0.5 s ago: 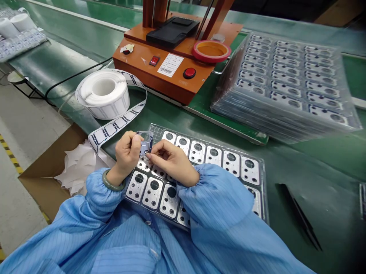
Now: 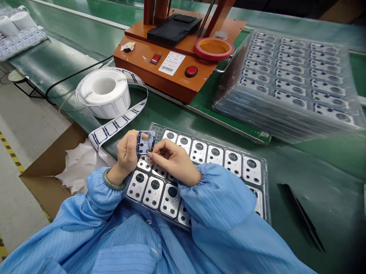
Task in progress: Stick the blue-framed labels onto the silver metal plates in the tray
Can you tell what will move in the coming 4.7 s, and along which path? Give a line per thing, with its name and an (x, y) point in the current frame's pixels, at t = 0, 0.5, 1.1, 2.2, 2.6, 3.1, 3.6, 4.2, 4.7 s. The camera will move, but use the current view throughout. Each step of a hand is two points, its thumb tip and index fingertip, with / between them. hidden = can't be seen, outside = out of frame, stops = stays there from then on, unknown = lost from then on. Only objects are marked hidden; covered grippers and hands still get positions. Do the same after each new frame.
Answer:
left hand: (131, 136)/(146, 138) (131, 134)/(146, 137) (138, 134)/(147, 129) (133, 136)/(143, 135) (137, 134)/(144, 133) (136, 132)/(142, 132) (137, 132)/(143, 132) (141, 133)/(147, 134) (145, 135)/(151, 137)
right hand: (147, 155)/(155, 154) (147, 155)/(155, 154) (147, 156)/(155, 154) (146, 155)/(153, 154) (146, 154)/(153, 154) (157, 147)/(155, 145) (147, 152)/(150, 155) (151, 147)/(153, 152) (153, 145)/(155, 152)

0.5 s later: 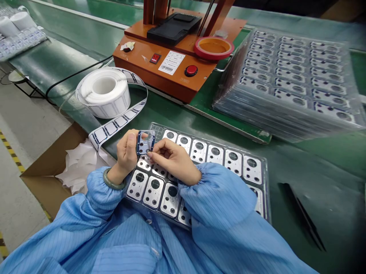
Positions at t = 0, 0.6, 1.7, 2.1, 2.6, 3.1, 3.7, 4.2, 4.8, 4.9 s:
silver metal plate with blue label: (146, 142) (146, 142) (144, 144) (145, 143) (145, 142) (145, 142) (148, 144) (150, 146) (153, 150) (153, 151)
left hand: (131, 134)/(146, 137) (138, 134)/(147, 129) (133, 135)/(143, 135) (137, 133)/(143, 133) (136, 132)/(141, 132) (137, 131)/(143, 132) (141, 133)/(147, 134) (145, 135)/(151, 136) (149, 137)/(154, 142) (150, 138)/(154, 143)
right hand: (147, 154)/(155, 153) (147, 156)/(155, 154) (146, 154)/(153, 153) (146, 154)/(153, 154) (157, 147)/(155, 144) (147, 152)/(150, 154) (151, 147)/(153, 152) (153, 144)/(155, 151) (158, 141)/(158, 150) (158, 141)/(158, 150)

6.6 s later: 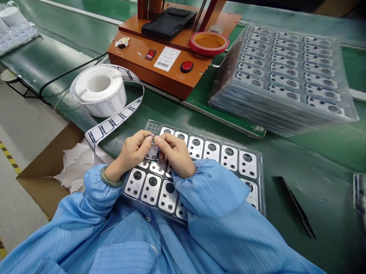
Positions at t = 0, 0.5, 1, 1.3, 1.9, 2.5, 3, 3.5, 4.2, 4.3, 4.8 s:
silver metal plate with blue label: (153, 150) (152, 147) (157, 144) (159, 146) stops
left hand: (152, 138)/(154, 140) (146, 134)/(146, 139) (151, 144)/(149, 148) (150, 149)/(148, 151) stops
right hand: (154, 136)/(159, 147) (152, 138)/(159, 148) (157, 138)/(158, 141) (158, 143)/(157, 145) stops

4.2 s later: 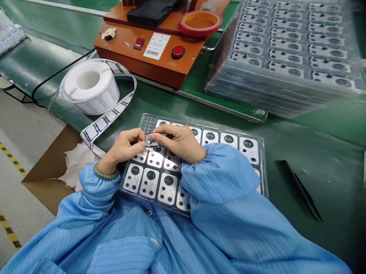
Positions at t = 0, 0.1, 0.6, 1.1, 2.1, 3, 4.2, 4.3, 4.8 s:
silver metal plate with blue label: (152, 140) (152, 140) (153, 140) (152, 141) (153, 139) (152, 140) (147, 127) stops
left hand: (146, 145)/(142, 146) (146, 145)/(142, 145) (146, 145)/(141, 146) (146, 145)/(142, 146) (146, 144)/(143, 144) (146, 145)/(142, 146) (137, 122)/(136, 125) stops
right hand: (150, 136)/(150, 137) (150, 136)/(150, 137) (150, 135)/(150, 137) (149, 136)/(150, 137) (150, 134)/(151, 136) (150, 135)/(150, 137) (158, 126)/(158, 130) (157, 126)/(158, 130) (157, 131)/(158, 134)

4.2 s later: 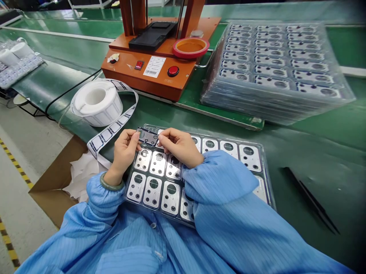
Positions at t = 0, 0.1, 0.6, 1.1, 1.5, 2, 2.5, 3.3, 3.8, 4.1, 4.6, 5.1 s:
blue-framed label: hidden hidden hidden hidden hidden hidden hidden hidden hidden hidden (85, 147) (59, 162)
left hand: (139, 133)/(138, 135) (139, 133)/(138, 135) (138, 132)/(139, 134) (142, 132)/(142, 130) (144, 133)/(148, 131) (142, 133)/(146, 129) (110, 149)/(114, 144) (99, 156)/(87, 154) (92, 159)/(88, 153) (83, 156)/(86, 151) (81, 158)/(83, 159) (63, 162)/(60, 164)
right hand: (158, 136)/(159, 140) (158, 137)/(159, 140) (158, 141)/(159, 143) (158, 135)/(157, 131) (154, 140)/(151, 140) (151, 144)/(151, 143) (152, 144)/(149, 144) stops

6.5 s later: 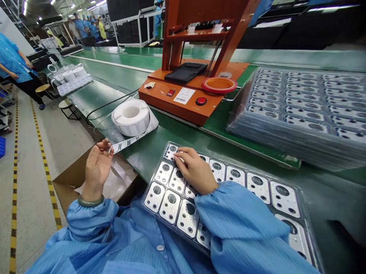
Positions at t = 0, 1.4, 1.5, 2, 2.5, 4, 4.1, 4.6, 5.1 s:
blue-framed label: (104, 147) (190, 154) (190, 155) (196, 154) (189, 158) (186, 165) stops
left hand: (97, 146)/(101, 146) (183, 155)/(185, 157) (182, 155)/(184, 156) (178, 147)/(176, 148) (183, 156)/(180, 158) (182, 159)/(181, 163) (182, 159)/(181, 163) (183, 159)/(181, 163) (181, 162)/(181, 162)
right hand: (177, 158)/(173, 157) (195, 160)/(195, 163) (196, 160)/(196, 164) (198, 160)/(199, 164) (194, 162)/(196, 167) (192, 164)/(192, 170) stops

